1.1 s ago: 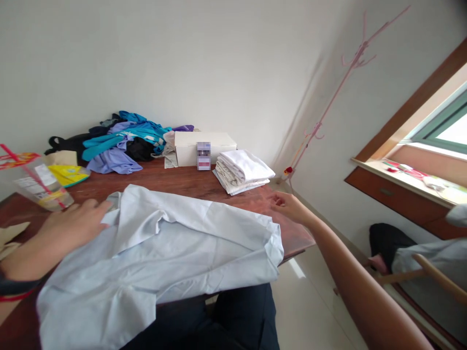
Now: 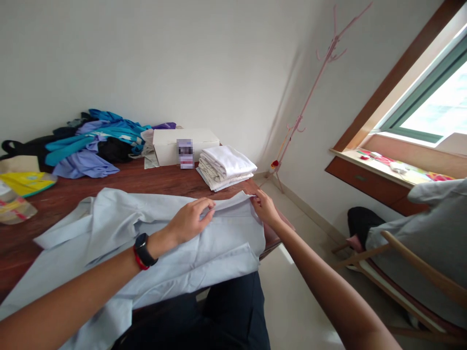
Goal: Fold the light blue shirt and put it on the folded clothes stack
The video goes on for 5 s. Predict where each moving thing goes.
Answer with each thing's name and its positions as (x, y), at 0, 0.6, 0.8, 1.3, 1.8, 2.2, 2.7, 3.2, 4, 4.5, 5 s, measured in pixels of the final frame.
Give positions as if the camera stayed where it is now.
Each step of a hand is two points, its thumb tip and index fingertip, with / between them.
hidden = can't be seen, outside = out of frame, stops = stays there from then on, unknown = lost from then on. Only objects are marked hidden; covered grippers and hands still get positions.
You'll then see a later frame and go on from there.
light blue shirt: (150, 253) (151, 246) (151, 244) (151, 245) (153, 248) (156, 247) (162, 251) (150, 258) (157, 259) (151, 258) (149, 259)
left hand: (213, 212)/(217, 211) (221, 231)/(226, 229) (222, 228)/(227, 227) (222, 223)/(218, 207) (216, 223)/(216, 206) (220, 227)/(224, 212) (178, 251)/(180, 228) (91, 203)/(93, 199) (103, 209)/(101, 208) (106, 214)/(106, 197) (98, 206)/(108, 206)
right hand: (255, 201)/(250, 200) (257, 203)/(258, 205) (252, 207)/(252, 215) (242, 208)/(242, 206) (238, 204)/(239, 203) (219, 220)/(217, 205) (226, 223)/(225, 207) (145, 244)/(136, 217) (146, 209)/(144, 212) (131, 221)/(130, 229) (107, 231)/(110, 222)

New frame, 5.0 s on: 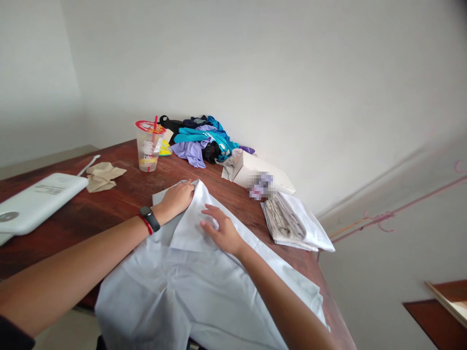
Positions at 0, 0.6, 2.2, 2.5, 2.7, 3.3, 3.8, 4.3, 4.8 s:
light blue shirt: (208, 270) (206, 269) (211, 267) (216, 270) (213, 268) (224, 271) (221, 271) (243, 285) (243, 285)
left hand: (193, 190)/(196, 193) (194, 186)/(193, 186) (207, 219)/(212, 209) unknown
right hand: (202, 222)/(200, 212) (186, 208)/(186, 193) (256, 252)/(260, 237) (287, 280)/(292, 263) (303, 292)/(307, 276) (310, 274)/(302, 258) unknown

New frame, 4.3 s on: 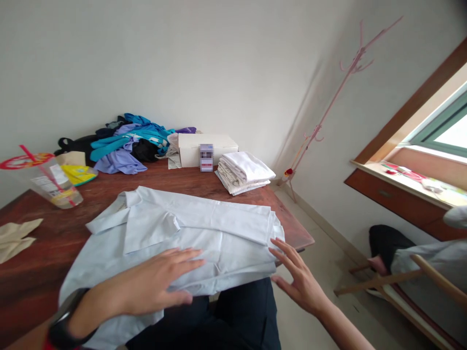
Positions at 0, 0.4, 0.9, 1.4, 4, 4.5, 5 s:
light blue shirt: (182, 243) (182, 243) (186, 244) (191, 239) (196, 225) stops
left hand: (185, 297)/(205, 261) (97, 333)/(133, 291) (86, 261)/(106, 247) (133, 233)/(136, 220) (136, 225)/(142, 207) (145, 213)/(145, 202) unknown
right hand: (272, 273)/(266, 250) (268, 282)/(260, 276) (276, 258)/(277, 259) (263, 243)/(265, 246) (273, 238)/(271, 233) (280, 240)/(279, 234) (275, 229)/(274, 225)

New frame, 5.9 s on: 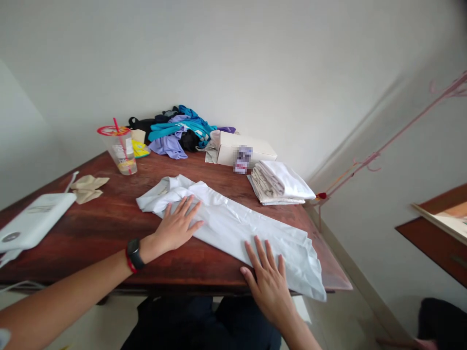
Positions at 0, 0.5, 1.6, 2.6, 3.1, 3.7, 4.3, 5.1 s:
light blue shirt: (230, 228) (229, 227) (222, 222) (233, 224) (232, 223) (226, 226) (224, 221) (224, 221)
left hand: (201, 222)/(201, 205) (154, 201)/(163, 199) (156, 205)/(165, 201) (152, 205)/(165, 196) (141, 211)/(166, 201) (179, 194)/(178, 184) (191, 184)/(189, 172) (219, 214)/(222, 197)
right hand: (245, 267)/(245, 243) (223, 248)/(216, 231) (169, 201)/(175, 202) (176, 190)/(176, 188) (162, 224)/(162, 203) (230, 223)/(231, 209) (285, 241)/(287, 225) (289, 238)/(291, 236)

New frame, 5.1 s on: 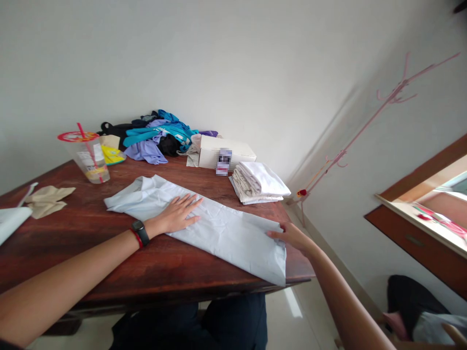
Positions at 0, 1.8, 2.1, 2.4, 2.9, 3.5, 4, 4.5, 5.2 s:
light blue shirt: (204, 224) (196, 229) (196, 250) (184, 253) (187, 253) (191, 252) (191, 248) (188, 239) (179, 216)
left hand: (199, 217)/(202, 200) (235, 255)/(245, 254) (194, 260)/(216, 261) (162, 257)/(184, 251) (170, 252)/(198, 258) (152, 283)/(158, 286) (170, 268)/(169, 256) (165, 235)/(166, 231) (166, 237)/(149, 213)
right hand: (266, 233)/(269, 232) (262, 218)/(261, 203) (243, 240)/(239, 245) (214, 233)/(214, 239) (221, 238)/(223, 256) (221, 230)/(229, 242) (227, 240)/(227, 239) (214, 238)/(216, 234) (207, 216)/(207, 209)

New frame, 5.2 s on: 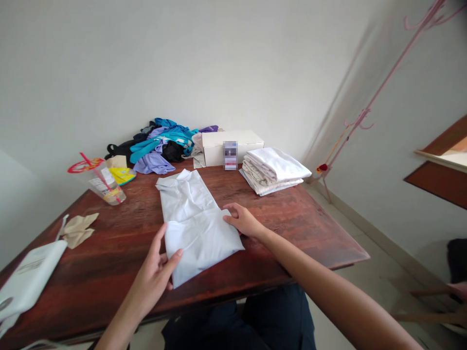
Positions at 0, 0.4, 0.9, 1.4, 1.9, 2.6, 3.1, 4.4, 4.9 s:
light blue shirt: (196, 224) (195, 227) (200, 232) (215, 252) (212, 251) (208, 243) (213, 261) (206, 247) (205, 227)
left hand: (186, 249)/(166, 226) (182, 263)/(184, 254) (188, 258)/(180, 240) (186, 326)/(200, 289) (178, 301)/(202, 276) (180, 290)/(191, 265) (183, 282)/(190, 270) (180, 237)/(179, 219) (187, 219)/(171, 199)
right hand: (225, 217)/(223, 210) (231, 230)/(227, 215) (238, 238)/(228, 230) (261, 253)/(246, 246) (271, 282)/(244, 244) (244, 257)/(230, 248) (246, 253)/(246, 258) (226, 220)/(227, 199) (217, 198)/(216, 188)

